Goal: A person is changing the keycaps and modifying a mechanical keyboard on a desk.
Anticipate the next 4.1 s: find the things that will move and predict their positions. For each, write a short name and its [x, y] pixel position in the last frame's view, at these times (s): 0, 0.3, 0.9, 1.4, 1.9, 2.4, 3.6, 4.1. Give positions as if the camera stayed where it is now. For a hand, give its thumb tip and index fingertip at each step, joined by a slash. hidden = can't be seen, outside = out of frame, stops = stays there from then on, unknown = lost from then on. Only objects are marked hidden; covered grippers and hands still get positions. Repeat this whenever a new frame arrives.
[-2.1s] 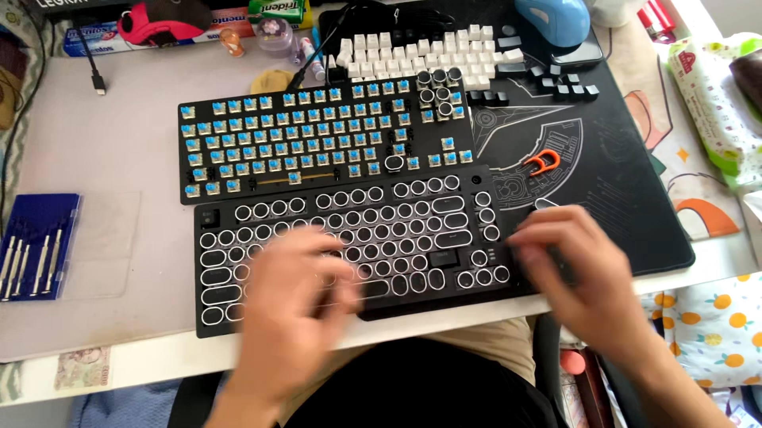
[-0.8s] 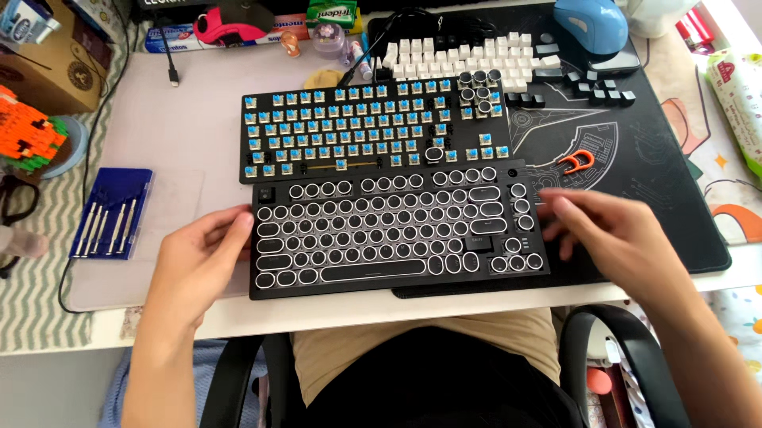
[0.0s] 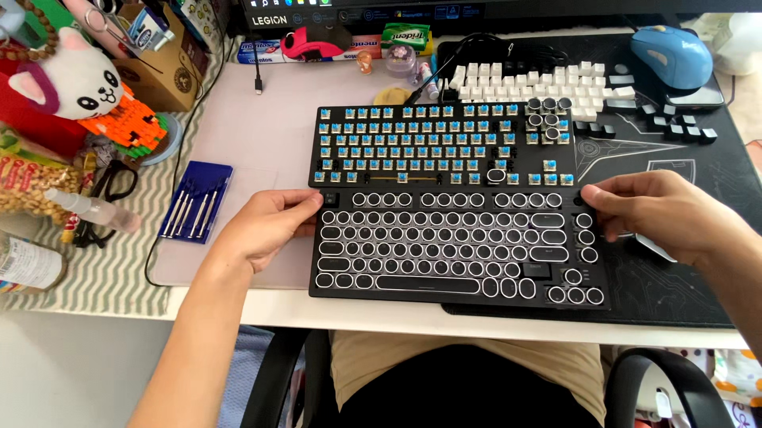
left hand: [321, 200]/[335, 201] [322, 200]/[330, 199] [332, 192]/[339, 203] [329, 195]/[334, 199] [385, 174]/[381, 173] [419, 197]/[424, 189] [319, 221]/[324, 218] [320, 225]/[325, 231]
right hand: [585, 191]/[581, 207] [582, 190]/[583, 210] [567, 188]/[572, 209] [568, 191]/[580, 212] [523, 170]/[533, 169] [486, 197]/[489, 191] [580, 200]/[579, 208] [592, 207]/[584, 202]

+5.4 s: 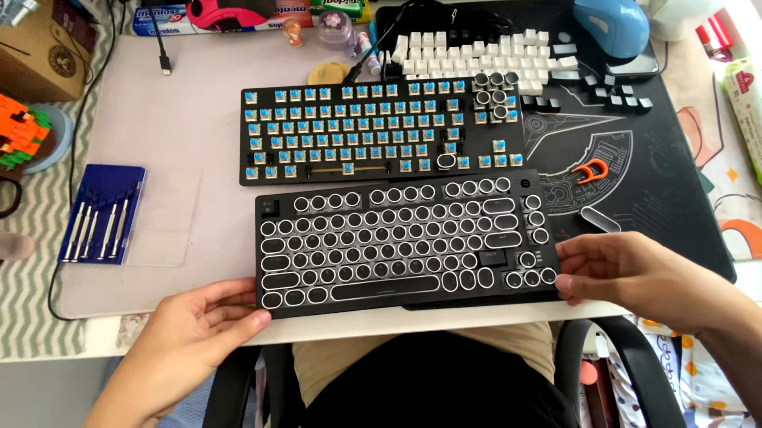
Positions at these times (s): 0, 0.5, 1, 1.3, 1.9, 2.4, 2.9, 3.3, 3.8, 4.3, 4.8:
black keyboard with round keycaps: [405, 243] [408, 254] [448, 212] [480, 202] [619, 245] [482, 237] [464, 294] [425, 297] [399, 285] [386, 252] [405, 238]
left hand: [265, 320]/[264, 283] [262, 334]/[262, 298] [242, 304]/[248, 241] [270, 260]/[279, 221] unknown
right hand: [558, 288]/[542, 266] [566, 294]/[554, 283] [652, 184]/[601, 214] [639, 158]/[595, 163] [632, 172]/[605, 172] [731, 186]/[683, 83] [657, 247]/[646, 223] [682, 298]/[612, 243] [524, 287]/[530, 237] [568, 236]/[548, 207] [654, 177]/[568, 171]

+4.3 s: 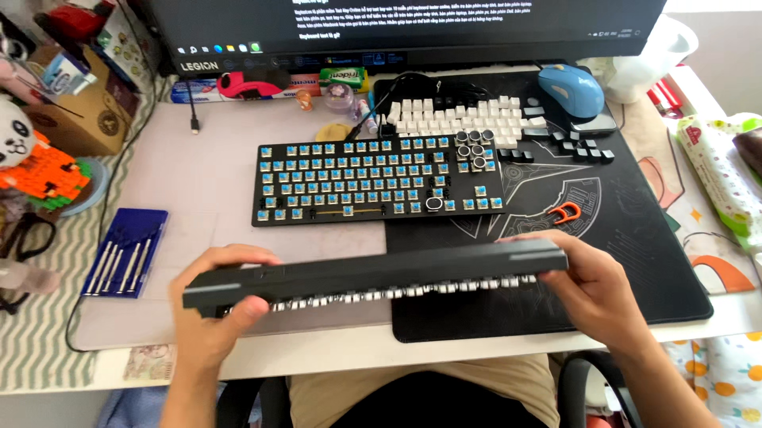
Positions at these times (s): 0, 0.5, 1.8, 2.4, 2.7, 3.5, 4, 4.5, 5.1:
black keyboard with round keycaps: [375, 277] [390, 264] [375, 277] [384, 277] [390, 283] [381, 292] [372, 290] [378, 285] [378, 285]
oblong silver-rimmed keycap: [574, 254] [574, 254] [574, 254] [574, 254] [574, 254] [574, 254] [577, 250] [537, 202] [433, 181]
left hand: [264, 298]/[264, 263] [163, 250]/[226, 247] [227, 354]/[233, 323] [334, 313]/[348, 337] [343, 328]/[365, 352] [344, 348]/[338, 405] [335, 349]/[355, 365] unknown
right hand: [540, 267]/[521, 242] [600, 212]/[534, 210] [536, 315]/[519, 284] [551, 301]/[530, 273] [450, 320]/[425, 347] [480, 330]/[473, 373] [584, 272]/[587, 256] [546, 210]/[543, 198] [451, 187]/[446, 183]

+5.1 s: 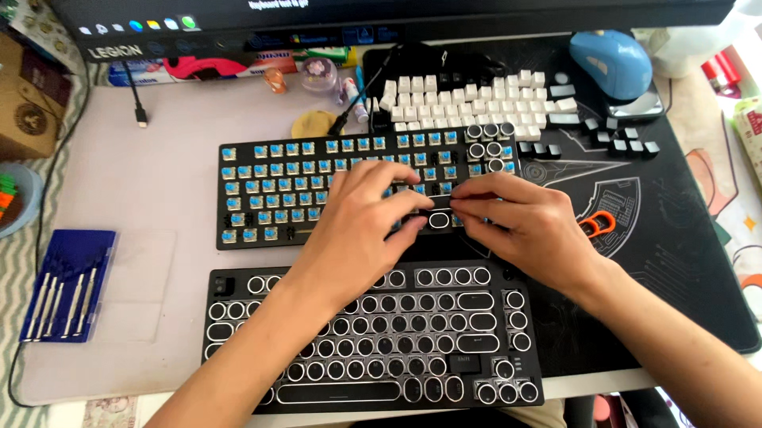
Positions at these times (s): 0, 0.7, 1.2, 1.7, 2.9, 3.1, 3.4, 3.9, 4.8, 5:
round black keyboard knob: [561, 78] [561, 78] [582, 76] hidden [561, 365] [559, 384] [555, 350] [524, 275] [519, 276] [517, 277]
left hand: [423, 221]/[426, 207] [426, 220]/[443, 205] [368, 288]/[388, 270] [402, 374]/[418, 355] [556, 388]/[561, 387] [556, 412]/[566, 400] [541, 373]/[557, 353] [521, 269]/[525, 270] [520, 271]/[523, 270] [515, 270]/[520, 269]
right hand: [461, 214]/[454, 209] [472, 218]/[455, 209] [573, 75]/[567, 73] [577, 134]/[577, 125] [577, 404]/[593, 358] [574, 412]/[591, 368] [549, 367]/[561, 347] [553, 283]/[550, 280] [545, 289]/[544, 284] [543, 289]/[541, 283]

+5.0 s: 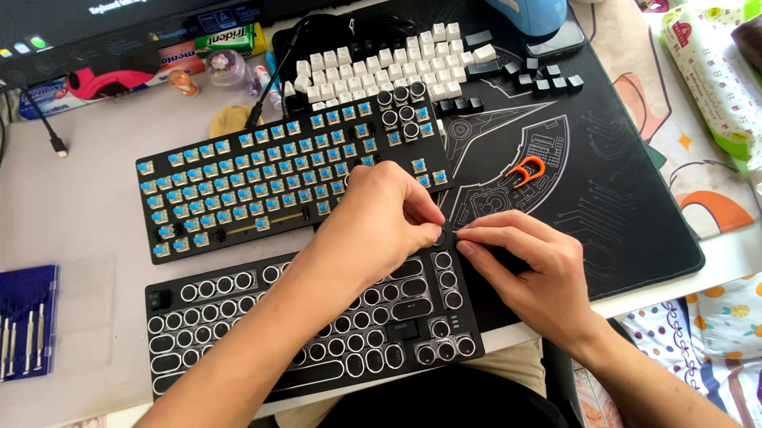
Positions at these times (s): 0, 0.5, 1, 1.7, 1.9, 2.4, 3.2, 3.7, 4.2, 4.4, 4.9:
black keyboard with round keycaps: [316, 321] [316, 321] [308, 330] [296, 322] [304, 318] [327, 289] [342, 295] [342, 309] [335, 315] stops
round black keyboard knob: [443, 237] [426, 244] stops
left hand: [440, 231]/[445, 229] [286, 275]/[297, 260] [134, 406]/[132, 338] [118, 394]/[117, 331] [123, 389]/[142, 361] [99, 387]/[138, 347] [145, 408]/[153, 348] [196, 427]/[197, 378] [113, 350]/[130, 346] [73, 263]/[100, 239] [65, 271]/[106, 206]
right hand: [463, 244]/[460, 239] [463, 245]/[457, 235] [443, 238]/[434, 225] [454, 248]/[444, 223] [475, 272]/[461, 272] [516, 213]/[545, 279] [521, 263]/[490, 222] [505, 304]/[483, 243] [497, 199]/[488, 184] [460, 141]/[448, 117] [471, 148]/[460, 106]

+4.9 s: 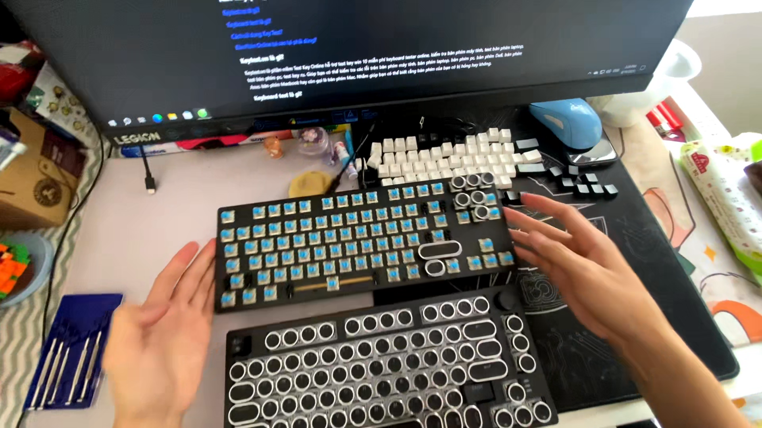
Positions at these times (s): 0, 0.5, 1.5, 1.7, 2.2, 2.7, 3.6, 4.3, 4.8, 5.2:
black keyboard with round keycaps: [387, 371] [387, 371] [387, 371] [387, 371] [387, 371] [387, 371] [387, 371] [385, 407] [382, 411] outside
black keyboard with exposed blue switches: [364, 244] [370, 258] [371, 274] [370, 273] [373, 275] [374, 282] [359, 285] [354, 282] [357, 295] [353, 288]
bundled black keyboard cable: [419, 126] [419, 126] [419, 126] [419, 126] [420, 130] [361, 139] [292, 192] [303, 163] stops
left hand: [156, 304]/[195, 247] [162, 323]/[193, 263] [206, 260]/[211, 232] [211, 255]/[220, 229] [218, 247]/[225, 224] [199, 236]/[234, 234] [188, 244]/[227, 239] [195, 250]/[221, 236] [273, 288]/[252, 240] [392, 369]/[395, 231]
right hand: [531, 240]/[517, 201] [545, 257]/[531, 221] [526, 219]/[512, 209] [488, 170]/[474, 152] [441, 120]/[431, 112] [402, 147]/[381, 133] [300, 187]/[276, 179] outside/[315, 399] outside/[323, 406] outside

